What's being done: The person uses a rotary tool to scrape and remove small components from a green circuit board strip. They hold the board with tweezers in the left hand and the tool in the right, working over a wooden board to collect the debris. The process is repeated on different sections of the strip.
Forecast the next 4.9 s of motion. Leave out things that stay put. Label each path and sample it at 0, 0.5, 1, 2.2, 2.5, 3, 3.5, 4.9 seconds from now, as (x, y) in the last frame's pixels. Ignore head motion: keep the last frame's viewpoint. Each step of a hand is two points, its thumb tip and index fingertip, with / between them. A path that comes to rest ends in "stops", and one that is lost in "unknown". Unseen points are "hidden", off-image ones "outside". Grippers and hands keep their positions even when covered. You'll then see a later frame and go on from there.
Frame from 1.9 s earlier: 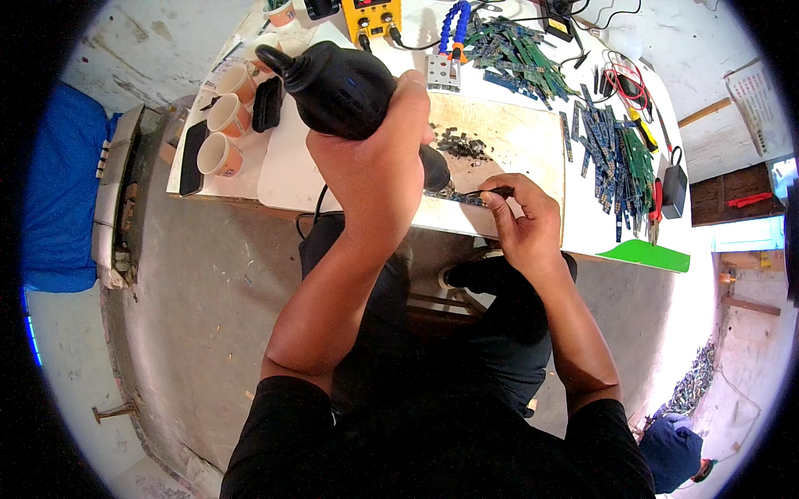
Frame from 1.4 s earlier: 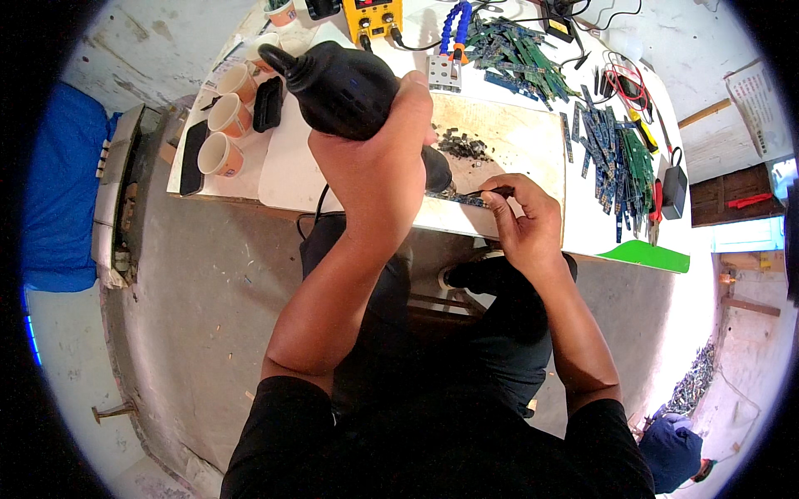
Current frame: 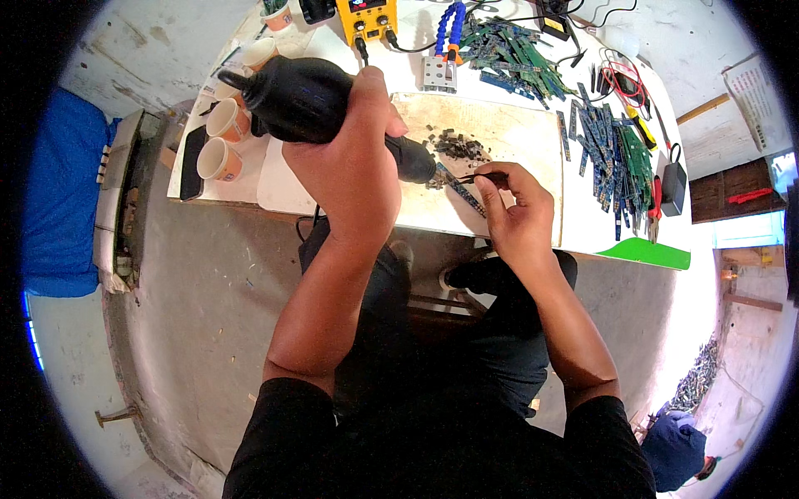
black heat gun: (330, 115) (330, 116) (335, 115) (359, 111) (358, 110) (357, 110) (346, 109) (349, 109)
black tweezers: (483, 177) (486, 180) (477, 200) (487, 201) (487, 201) (487, 200) (495, 180) (479, 202)
narrow circuit board strip: (462, 190) (462, 190) (452, 207) (460, 209) stops
left hand: (374, 76)/(382, 110) (373, 76)/(380, 107) (378, 77)/(389, 110) (409, 88)/(406, 112) (413, 93)/(400, 98) (410, 98)/(394, 107) (396, 85)/(402, 117) (400, 85)/(399, 118)
right hand: (482, 182)/(486, 174) (484, 186)/(487, 177) (477, 204)/(479, 197) (487, 204)/(489, 198) (488, 205)/(488, 197) (487, 205)/(489, 199) (496, 186)/(498, 178) (481, 207)/(482, 199)

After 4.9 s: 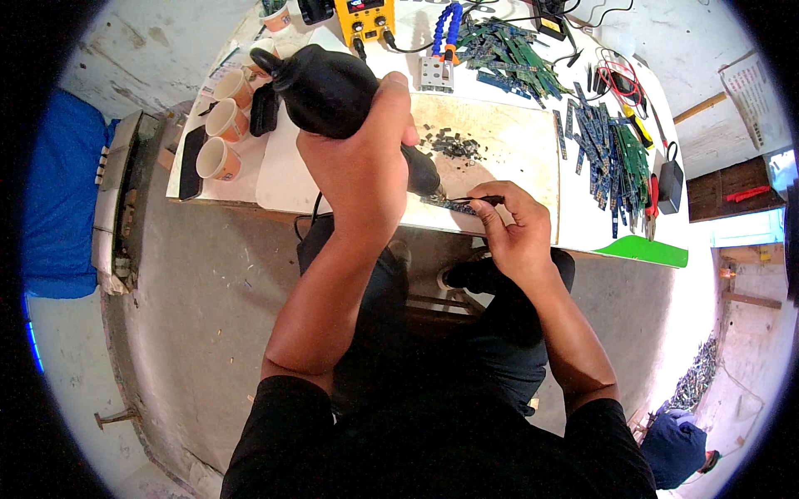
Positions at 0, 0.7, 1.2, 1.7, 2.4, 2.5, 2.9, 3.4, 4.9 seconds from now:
black heat gun: (347, 107) (345, 106) (347, 107) (356, 107) (344, 104) (344, 105) (347, 104) (340, 106) (379, 122)
black tweezers: (476, 200) (480, 202) (481, 202) (481, 203) (481, 202) (479, 200) (476, 199) (481, 196) (523, 203)
left hand: (397, 83)/(396, 116) (395, 82)/(397, 116) (397, 83)/(398, 113) (407, 89)/(397, 103) (399, 87)/(381, 93) (401, 86)/(383, 94) (401, 89)/(386, 91) (394, 85)/(380, 94) (428, 95)/(422, 108)
right hand: (478, 204)/(479, 197) (481, 207)/(484, 199) (486, 207)/(486, 200) (484, 208)/(487, 200) (486, 208)/(485, 198) (484, 206)/(485, 198) (479, 203)/(481, 196) (482, 201)/(483, 195) (529, 206)/(529, 198)

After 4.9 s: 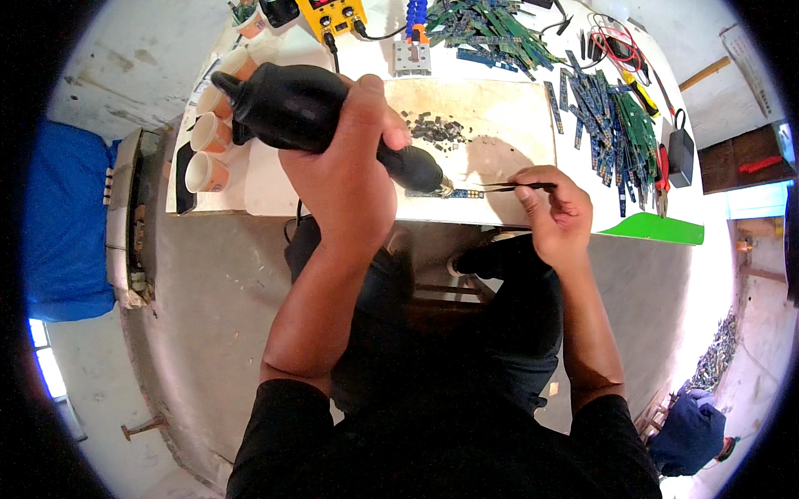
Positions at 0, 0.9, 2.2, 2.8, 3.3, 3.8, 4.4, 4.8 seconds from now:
black heat gun: (322, 122) (322, 129) (323, 130) (328, 130) (324, 130) (294, 129) stops
black tweezers: (514, 186) (498, 191) (499, 191) (499, 192) (499, 189) (507, 164) (488, 199) (473, 232)
narrow circuit board strip: (447, 193) (447, 193) (447, 193) (447, 195) (444, 181) (444, 182) (436, 203) (435, 207)
left hand: (371, 83)/(366, 99) (364, 88)/(351, 93) (372, 89)/(366, 105) (377, 95)/(364, 98) (369, 91)/(357, 95) (330, 84)/(315, 90) (338, 82)/(326, 94) (336, 80)/(328, 97)
right hand: (521, 188)/(521, 179) (502, 195)/(501, 189) (504, 196)/(503, 190) (502, 195)/(503, 190) (503, 193)/(504, 188) (510, 171)/(511, 162) (494, 207)/(496, 198) (479, 235)/(482, 227)

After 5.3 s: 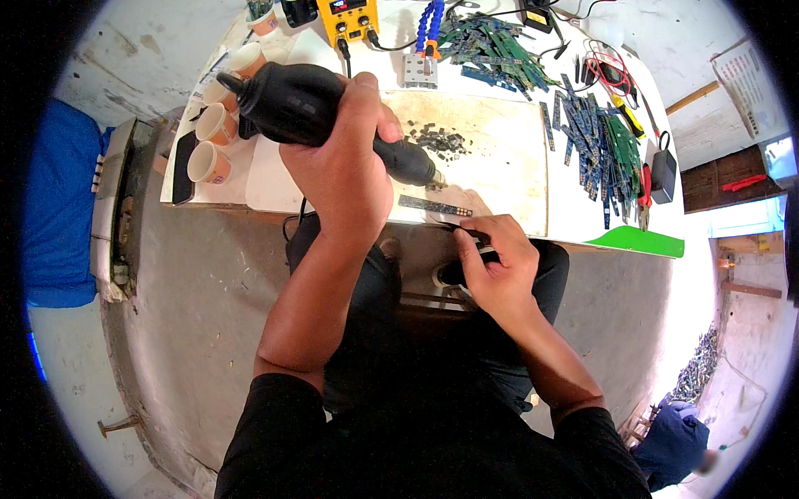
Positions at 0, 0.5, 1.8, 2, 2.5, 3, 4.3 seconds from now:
black heat gun: (322, 117) (341, 119) (346, 119) (346, 119) (343, 118) (340, 116) (368, 130)
black tweezers: (464, 231) (493, 231) (486, 210) (486, 210) (484, 208) (485, 205) (501, 217)
left hand: (373, 81)/(362, 98) (400, 97)/(387, 104) (404, 97)/(392, 102) (402, 97)/(390, 101) (400, 97)/(387, 102) (396, 93)/(380, 102) (421, 101)/(413, 111)
right hand: (467, 233)/(470, 225) (497, 236)/(501, 230) (489, 215)/(490, 209) (488, 214)/(490, 208) (487, 211)/(490, 207) (490, 208)/(493, 203) (509, 220)/(511, 216)

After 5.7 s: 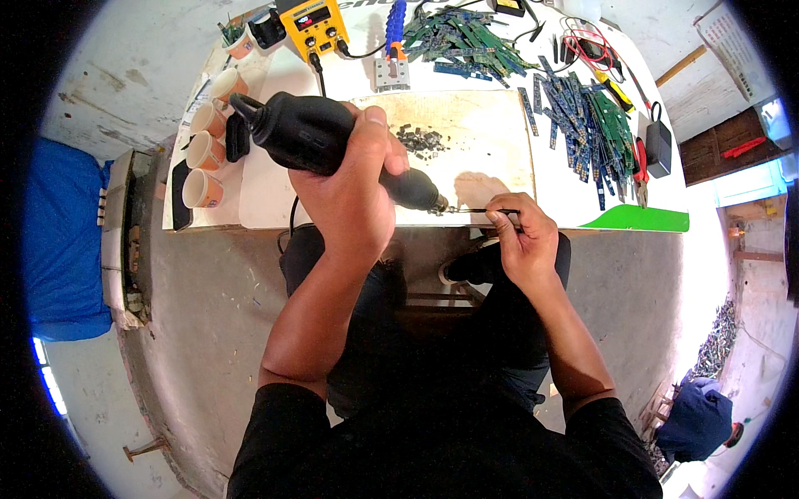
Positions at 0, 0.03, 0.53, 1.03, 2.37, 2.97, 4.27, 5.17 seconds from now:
black heat gun: (328, 143) (329, 144) (332, 145) (328, 143) (326, 143) (323, 143) (313, 145) (311, 144)
left hand: (376, 113)/(367, 122) (376, 113)/(367, 123) (380, 115)/(371, 122) (375, 110)/(367, 122) (372, 109)/(364, 122) (368, 110)/(360, 123) (359, 111)/(345, 121) (357, 112)/(343, 122)

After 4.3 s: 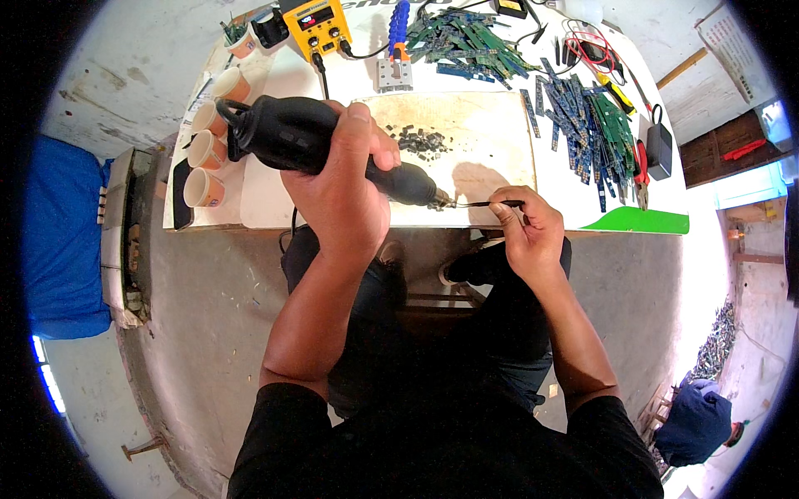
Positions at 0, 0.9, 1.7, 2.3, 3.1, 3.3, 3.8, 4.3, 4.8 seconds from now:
black heat gun: (317, 145) (316, 144) (316, 144) (312, 143) (266, 147) (259, 147) (255, 144) stops
black tweezers: (492, 203) (492, 203) (492, 203) (492, 202) (468, 179) (469, 155) (448, 203) (440, 193) (430, 189)
narrow circuit board strip: (431, 206) (431, 206) (431, 206) (431, 206) (431, 206) (431, 206) (431, 206) (431, 206) (384, 220)
left hand: (364, 111)/(350, 121) (362, 112)/(348, 122) (367, 115)/(350, 130) (360, 113)/(346, 123) (289, 102)/(280, 112) (270, 96)/(268, 115) (269, 93)/(268, 113) (266, 96)/(271, 113) (266, 90)/(267, 107)
right hand: (497, 204)/(497, 200) (497, 204)/(497, 200) (499, 205)/(498, 201) (498, 204)/(497, 199) (471, 183)/(469, 174) (473, 161)/(471, 153) (454, 207)/(451, 198) (441, 197)/(442, 188) (439, 189)/(437, 184)

